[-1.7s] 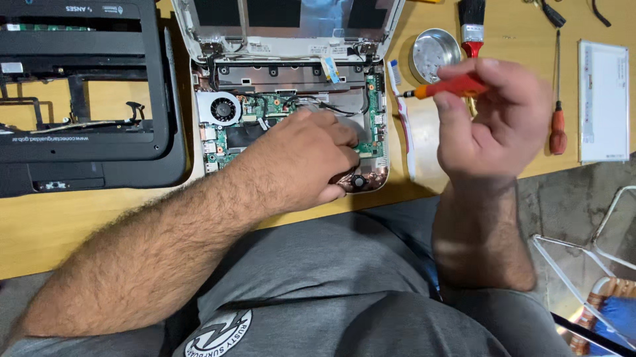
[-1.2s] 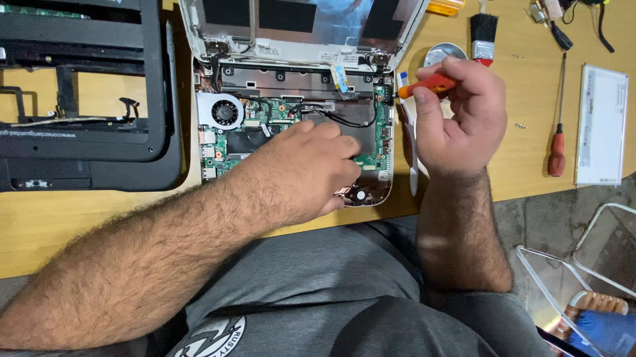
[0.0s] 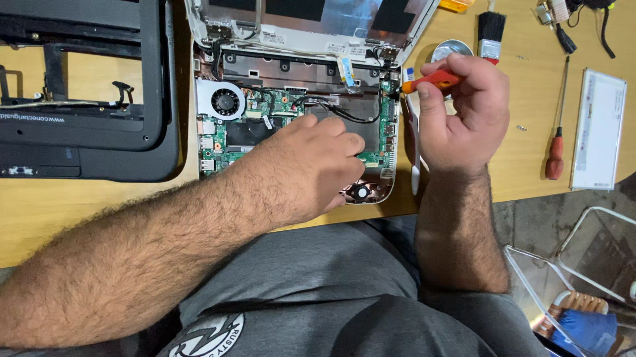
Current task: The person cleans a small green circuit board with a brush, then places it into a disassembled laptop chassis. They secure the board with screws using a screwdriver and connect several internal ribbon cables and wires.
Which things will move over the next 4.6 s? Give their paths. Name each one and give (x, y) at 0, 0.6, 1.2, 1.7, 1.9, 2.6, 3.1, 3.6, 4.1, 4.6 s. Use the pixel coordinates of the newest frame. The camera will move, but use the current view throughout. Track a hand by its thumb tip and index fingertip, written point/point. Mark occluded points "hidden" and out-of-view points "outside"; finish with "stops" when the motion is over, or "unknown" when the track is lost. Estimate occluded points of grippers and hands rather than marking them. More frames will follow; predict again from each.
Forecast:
short orange-red screwdriver: (427, 82) (428, 83) (430, 83) (448, 80) (462, 82) (481, 89) (481, 88) (465, 83) (476, 78) (423, 148)
left hand: (339, 206)/(337, 181) (340, 203)/(339, 182) (339, 202)/(338, 182) (338, 204)/(338, 179) (339, 201)/(344, 175) (341, 198)/(360, 171) (341, 197)/(361, 171) (340, 200)/(358, 172) (338, 201)/(358, 173) (338, 197)/(338, 175)
right hand: (427, 82)/(456, 63) (428, 81)/(456, 64) (432, 81)/(460, 64) (452, 80)/(485, 64) (466, 82)/(503, 70) (479, 108)/(546, 74) (473, 107)/(532, 71) (458, 97)/(505, 71) (483, 86)/(522, 65) (408, 180)/(429, 175)

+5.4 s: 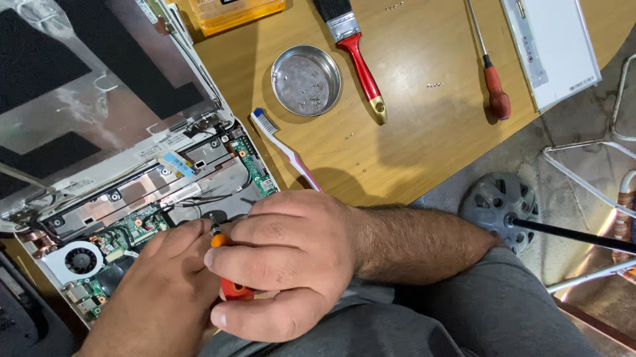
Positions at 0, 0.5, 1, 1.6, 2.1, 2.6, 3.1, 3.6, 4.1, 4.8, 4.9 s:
short orange-red screwdriver: (227, 260) (225, 259) (226, 257) (273, 190) (255, 198) (234, 143) (236, 137) (231, 138) (229, 138) (216, 146) (226, 140)
left hand: (225, 297)/(232, 257) (236, 300)/(239, 248) (246, 297)/(236, 253) (225, 262)/(209, 222) (214, 262)/(210, 240) (247, 282)/(234, 246) (245, 281)/(239, 258) stops
right hand: (228, 317)/(221, 315) (224, 304)/(220, 307) (233, 302)/(222, 298) (300, 184)/(307, 144) (282, 191)/(289, 155) (250, 135)/(260, 117) (237, 137)/(247, 115) (234, 137)/(240, 117) (230, 137)/(235, 119) (226, 138)/(214, 131) (221, 135)/(231, 123)

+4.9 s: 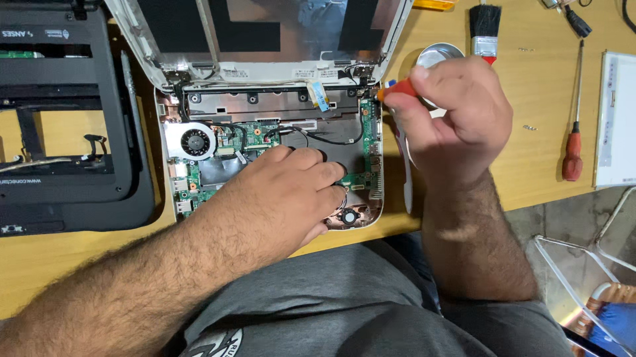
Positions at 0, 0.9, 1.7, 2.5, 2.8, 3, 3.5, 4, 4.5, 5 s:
short orange-red screwdriver: (396, 91) (400, 85) (398, 83) (402, 84) (397, 83) (396, 83) (395, 88) (400, 85) (394, 89) (613, 150)
left hand: (321, 227)/(327, 201) (323, 224)/(331, 200) (325, 225)/(329, 199) (323, 225)/(329, 200) (322, 224)/(330, 200) (322, 225)/(326, 201) (319, 228)/(326, 200) (320, 227)/(326, 201) (321, 228)/(332, 200) (316, 232)/(340, 194)
right hand: (388, 87)/(417, 78) (413, 80)/(429, 82) (401, 77)/(423, 77) (385, 83)/(425, 89) (398, 84)/(421, 78) (390, 83)/(422, 88) (388, 93)/(424, 86) (390, 89)/(428, 84) (386, 91)/(419, 85) (609, 170)/outside

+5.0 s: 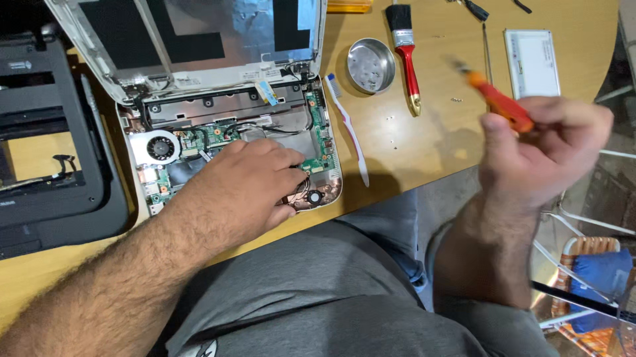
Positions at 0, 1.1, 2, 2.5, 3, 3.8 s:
short orange-red screwdriver: (494, 97) (436, 120) hidden hidden hidden hidden
left hand: (285, 217)/(302, 180) (243, 171)/(247, 140) (238, 158)/(260, 123) (249, 144)/(274, 130) (243, 150)/(248, 146) (234, 158)/(238, 153)
right hand: (493, 112)/(543, 111) (435, 136)/(451, 134) (367, 45)/(379, 52) (337, 57)/(341, 61) (331, 104)/(328, 100) (326, 107)/(319, 99)

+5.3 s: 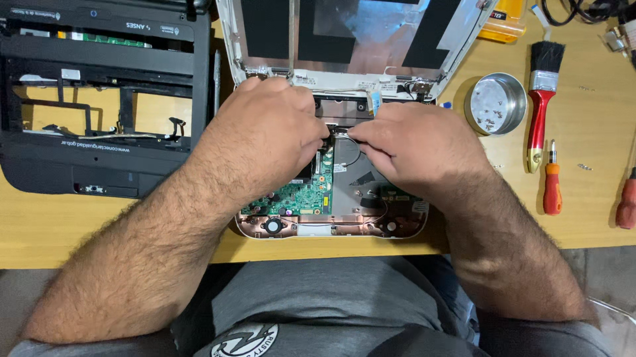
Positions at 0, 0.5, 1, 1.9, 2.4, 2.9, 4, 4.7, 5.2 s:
black internal cable: (346, 137) (345, 135) (353, 136) (349, 135) (348, 134) (345, 129) (334, 127) stops
left hand: (319, 147)/(309, 146) (306, 131)/(303, 122) (319, 131)/(312, 132) (313, 135)/(309, 132) (312, 134)/(314, 130) (319, 124)/(308, 123) (315, 139)/(309, 140) (312, 140)/(314, 138) (312, 144)/(306, 148)
right hand: (362, 148)/(354, 140) (360, 159)/(354, 141) (360, 154)/(355, 129) (352, 148)/(362, 134) (356, 143)/(364, 135) (355, 140)/(360, 126) (352, 153)/(336, 130) (348, 161)/(337, 135) (350, 162)/(342, 140)

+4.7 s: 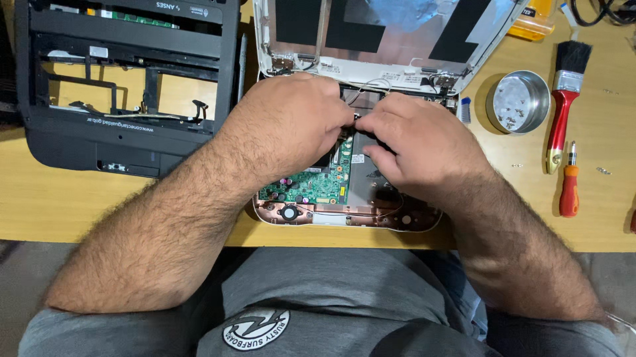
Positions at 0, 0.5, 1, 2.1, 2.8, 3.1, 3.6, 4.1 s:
black internal cable: (356, 119) (353, 119) (356, 120) (393, 142) stops
thin speaker wire: (399, 204) (399, 204) (399, 204) (399, 204) (385, 189) (391, 198) (405, 195) (401, 197)
left hand: (333, 128)/(334, 127) (332, 132)/(325, 136) (337, 136)/(330, 134) (338, 135)/(339, 125) (348, 161)/(339, 153) (347, 165)/(342, 152) (348, 171)/(348, 158) (349, 172)/(349, 154)
right hand: (367, 151)/(358, 125) (369, 152)/(362, 130) (376, 147)/(362, 127) (434, 131)/(430, 127) (391, 188)/(401, 185) (399, 199)/(400, 198) (413, 199)/(411, 180) (416, 182)/(414, 180)

